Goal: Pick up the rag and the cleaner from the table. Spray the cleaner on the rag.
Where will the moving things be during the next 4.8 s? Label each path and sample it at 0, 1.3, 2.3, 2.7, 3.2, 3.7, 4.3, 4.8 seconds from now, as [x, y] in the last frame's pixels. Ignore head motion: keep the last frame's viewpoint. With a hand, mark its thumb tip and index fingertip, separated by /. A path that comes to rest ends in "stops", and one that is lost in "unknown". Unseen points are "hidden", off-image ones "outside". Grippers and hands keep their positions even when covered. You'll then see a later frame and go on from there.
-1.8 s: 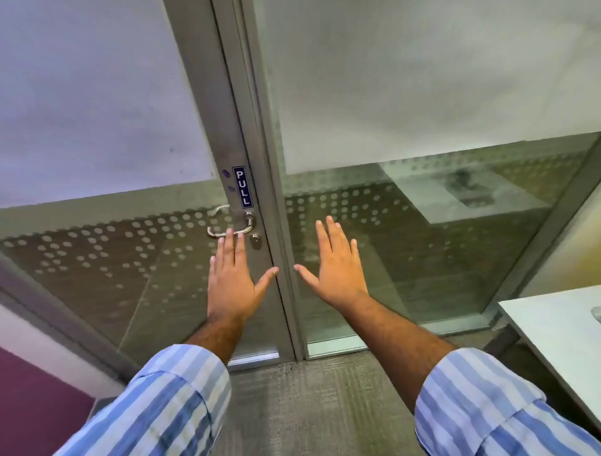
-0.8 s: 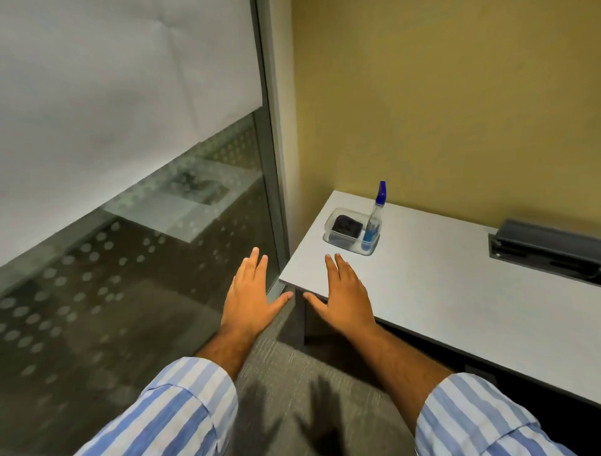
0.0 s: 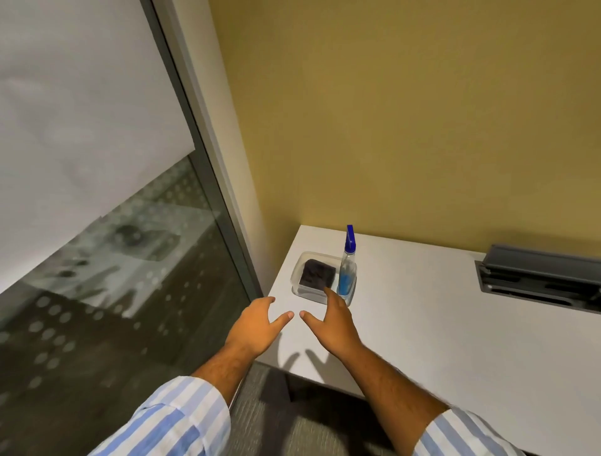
dark gray folded rag: [317, 275] [317, 269] [306, 234] [298, 235] [314, 247] [315, 264] [275, 258] [245, 253]
spray bottle with blue trigger head: [347, 264] [347, 264] [347, 264] [347, 264] [347, 264] [347, 264] [335, 247] [293, 297]
left hand: [293, 311]/[275, 300] [307, 265]/[302, 274] [295, 227]/[298, 228] [284, 221]/[304, 228] [291, 232]/[313, 235] [296, 253]/[307, 256] [251, 249]/[269, 248] [224, 246]/[249, 246]
right hand: [299, 309]/[324, 286] [309, 282]/[314, 289] [313, 241]/[311, 240] [318, 229]/[308, 233] [340, 242]/[330, 253] [337, 260]/[354, 247] [332, 209]/[329, 212] [262, 243]/[268, 255]

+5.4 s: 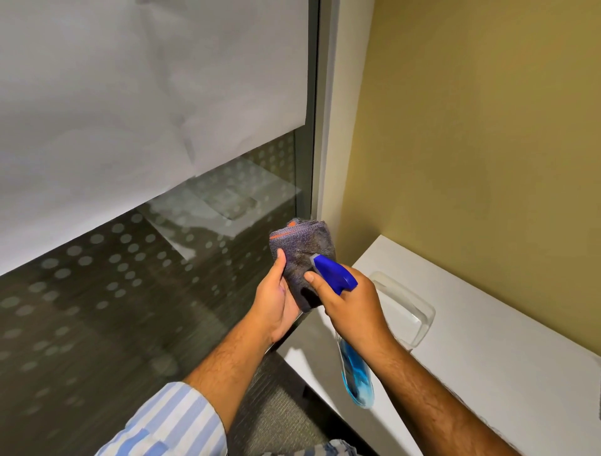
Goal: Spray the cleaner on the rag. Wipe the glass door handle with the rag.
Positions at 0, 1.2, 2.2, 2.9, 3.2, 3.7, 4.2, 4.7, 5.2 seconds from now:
dark gray folded rag: [300, 258] [325, 265] [348, 307] [329, 326] [322, 332] [303, 393] outside outside hidden
spray bottle with blue trigger head: [347, 340] [397, 335] [424, 301] [421, 304] [420, 303] [420, 303] [420, 303] [420, 303] hidden
left hand: [283, 252]/[317, 253] [302, 250]/[327, 250] [322, 292]/[348, 289] [302, 315]/[323, 308] [291, 317]/[317, 313] [271, 368]/[304, 366] outside/[240, 455] outside unknown
right hand: [309, 273]/[320, 280] [387, 280]/[391, 279] [429, 263]/[432, 261] [423, 281]/[440, 275] [422, 299]/[450, 293] [347, 384]/[335, 380] outside outside unknown

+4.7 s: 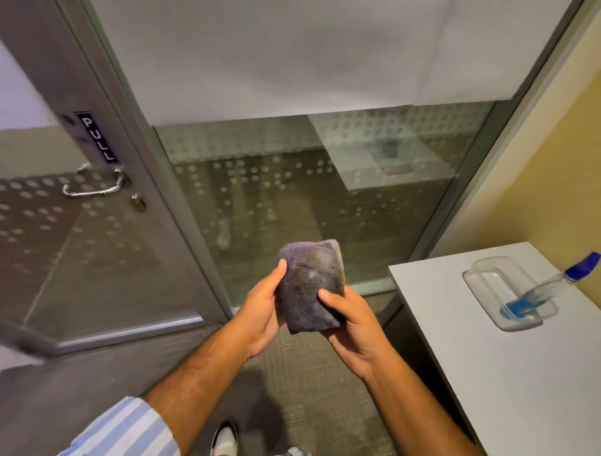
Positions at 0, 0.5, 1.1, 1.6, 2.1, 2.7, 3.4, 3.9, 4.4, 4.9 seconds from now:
dark gray folded rag: [311, 285] [157, 285] [57, 234] [99, 208] [109, 184] [94, 176] [69, 180] [43, 181] [65, 176] [84, 194]
left hand: [280, 265]/[300, 270] [130, 277]/[146, 272] outside outside outside outside outside stops
right hand: [313, 295]/[302, 282] [150, 306]/[155, 281] [48, 256]/[70, 229] [101, 223]/[98, 202] [109, 203]/[106, 178] [97, 205]/[101, 184] [45, 207]/[50, 174] [43, 211]/[29, 195] [65, 206]/[61, 185] [102, 216]/[73, 203]

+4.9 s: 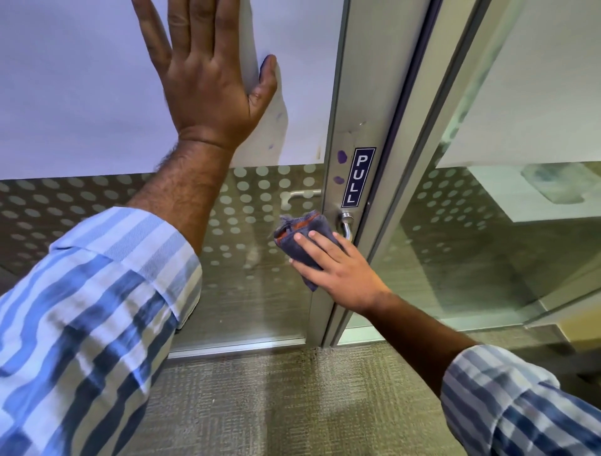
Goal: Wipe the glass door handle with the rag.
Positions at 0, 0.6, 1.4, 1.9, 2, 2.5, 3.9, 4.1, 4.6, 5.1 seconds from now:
dark gray folded rag: [303, 242] [374, 267] [393, 236] [348, 145] [338, 147] [335, 187] [341, 194] [334, 209] [324, 215] [325, 244]
left hand: [257, 39]/outside [258, 41]/outside [263, 44]/outside stops
right hand: [321, 271]/[296, 255] [373, 283]/[368, 270] [392, 240]/[394, 219] [328, 182]/[351, 139] [322, 185]/[341, 139] [329, 219]/[333, 182] [325, 229]/[333, 192] [323, 244]/[329, 207] [315, 240]/[313, 221] [347, 249]/[335, 245]

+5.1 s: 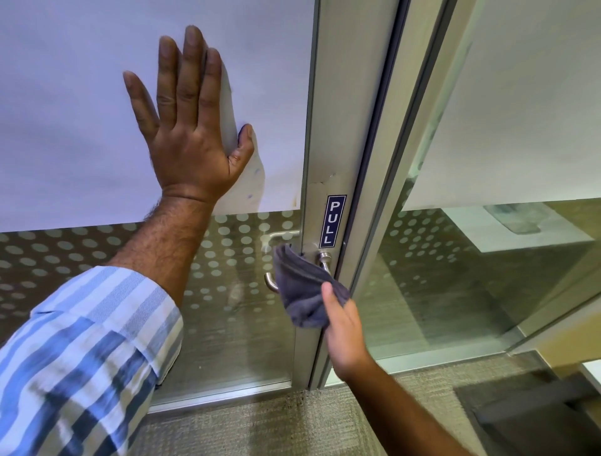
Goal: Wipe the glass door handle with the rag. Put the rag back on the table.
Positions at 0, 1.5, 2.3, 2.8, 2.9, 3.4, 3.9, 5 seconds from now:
dark gray folded rag: [304, 286] [311, 279] [349, 322] [350, 353] [350, 367] [343, 409] outside outside
left hand: [241, 115]/[197, 50] [242, 118]/[200, 51] [241, 126]/[200, 48] [262, 325]/[267, 327] [278, 353]/[292, 364] [308, 409]/[304, 403] outside/[270, 440] outside
right hand: [325, 290]/[314, 286] [318, 266]/[314, 272] [392, 328]/[360, 307] [377, 363]/[355, 339] [374, 374]/[351, 353] [376, 431]/[352, 404] outside outside

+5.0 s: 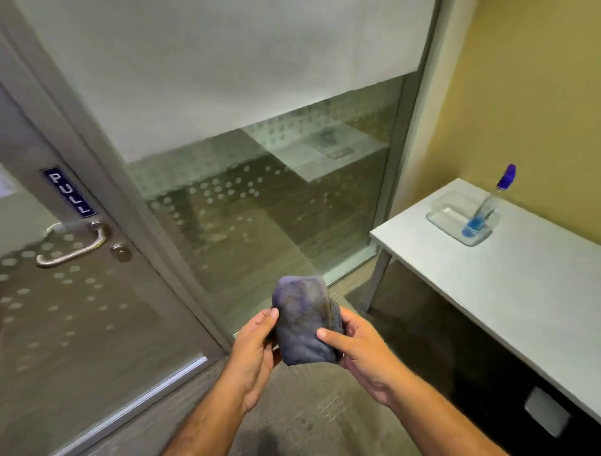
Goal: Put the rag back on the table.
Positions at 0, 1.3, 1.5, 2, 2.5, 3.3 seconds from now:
dark gray folded rag: [306, 319] [448, 215] [452, 208] [463, 199] [466, 194] [458, 198]
left hand: [289, 312]/[301, 310] [428, 219]/[435, 206] [433, 213]/[439, 199] [444, 201]/[449, 188] [449, 196]/[456, 193] [448, 208]/[450, 205]
right hand: [325, 329]/[321, 310] [452, 218]/[461, 217] [460, 212]/[466, 208] [467, 206]/[473, 201] [461, 203]/[465, 200] [452, 205]/[454, 207]

